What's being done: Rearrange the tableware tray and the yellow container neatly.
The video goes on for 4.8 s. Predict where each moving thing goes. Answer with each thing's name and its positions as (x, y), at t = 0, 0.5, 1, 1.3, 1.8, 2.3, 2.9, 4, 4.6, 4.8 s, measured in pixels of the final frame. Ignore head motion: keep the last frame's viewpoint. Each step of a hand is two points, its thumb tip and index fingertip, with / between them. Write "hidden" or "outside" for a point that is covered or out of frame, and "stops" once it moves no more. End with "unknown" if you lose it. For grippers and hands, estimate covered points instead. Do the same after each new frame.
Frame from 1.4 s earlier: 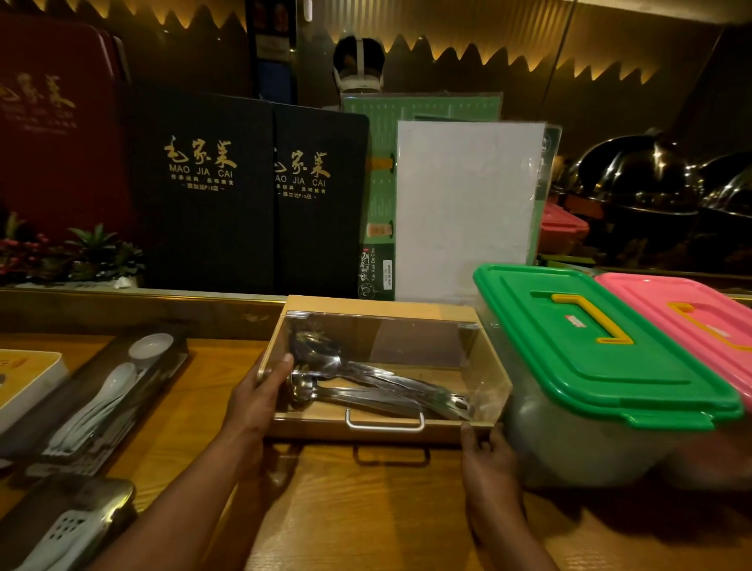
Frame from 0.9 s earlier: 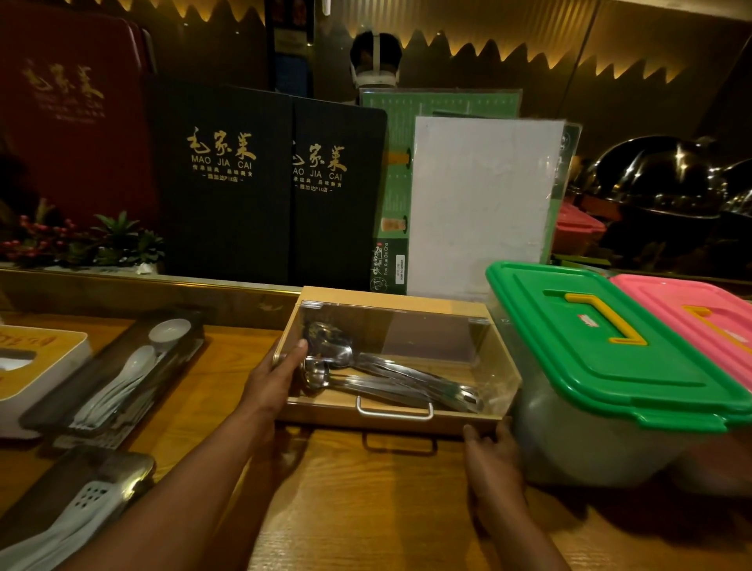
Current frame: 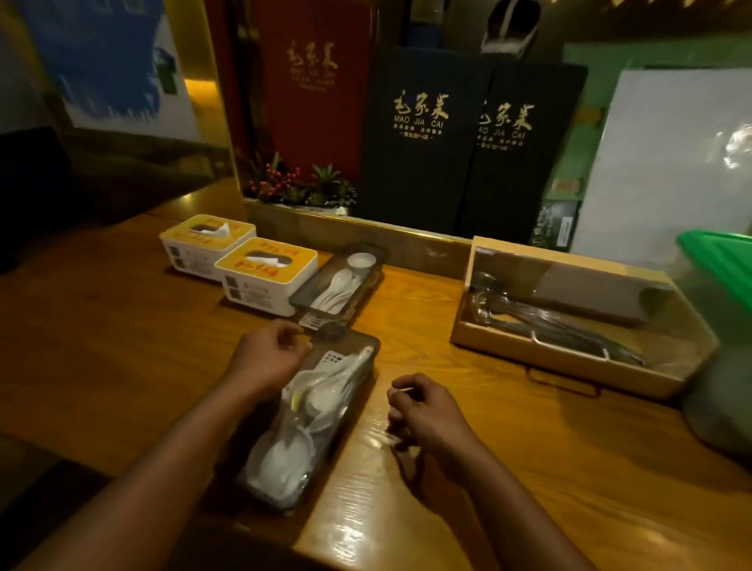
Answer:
clear gray tray of white spoons and ladles: (313, 414) (338, 413) (399, 365) (407, 344) (415, 327) (432, 307) (430, 294) stops
clear gray tray of spoons with small cup: (340, 286) (340, 286) (340, 286) (340, 286) (340, 282) (343, 282) (337, 284) (372, 292) (378, 285) (378, 285)
left hand: (310, 343)/(305, 332) (316, 381)/(318, 350) (384, 366)/(379, 322) (399, 352)/(392, 304) (347, 313)/(354, 283) (342, 320)/(347, 287) (323, 321)/(331, 286) (344, 333)/(350, 297) (350, 316)/(357, 283) (349, 316)/(359, 285)
right hand: (390, 393)/(391, 389) (345, 395)/(361, 389) (414, 345)/(428, 334) (367, 369)/(403, 329) (382, 357)/(409, 327) (411, 361)/(426, 327) (405, 322)/(427, 294) (360, 338)/(374, 312) (374, 332)/(380, 301) (374, 331)/(381, 299)

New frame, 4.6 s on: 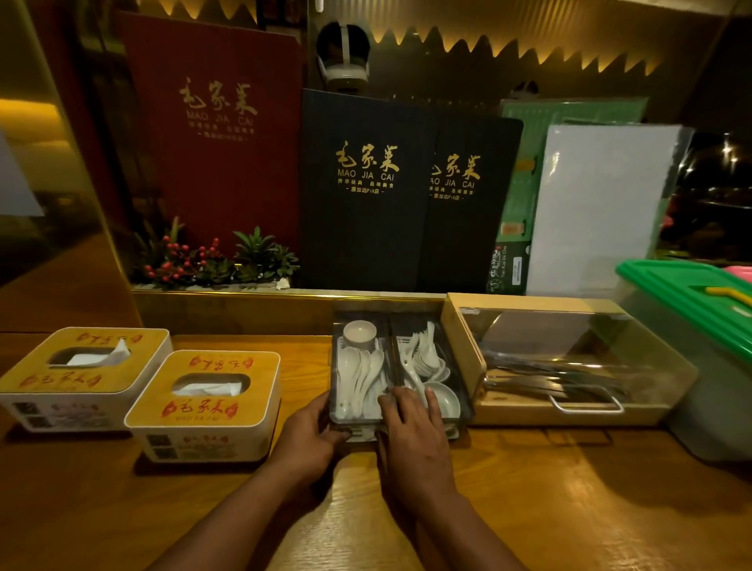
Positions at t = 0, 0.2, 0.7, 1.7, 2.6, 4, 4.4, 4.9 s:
yellow-lidded white tissue box: (207, 404) (207, 404) (207, 404) (205, 403) (277, 341) (271, 331) stops
yellow-lidded white tissue box: (85, 377) (85, 377) (85, 377) (85, 377) (85, 377) (87, 375) (152, 348) (182, 333)
left hand: (346, 433)/(345, 387) (345, 433)/(346, 387) (344, 432)/(345, 384) (140, 431)/(125, 397) (241, 360)/(237, 334) (24, 397)/outside (101, 354)/(100, 339) (141, 334)/(131, 321)
right hand: (381, 445)/(379, 403) (380, 443)/(380, 400) (385, 449)/(381, 405) (219, 433)/(258, 385) (298, 357)/(325, 328) (103, 399)/(131, 360) (170, 375)/(194, 351) (204, 352)/(225, 324)

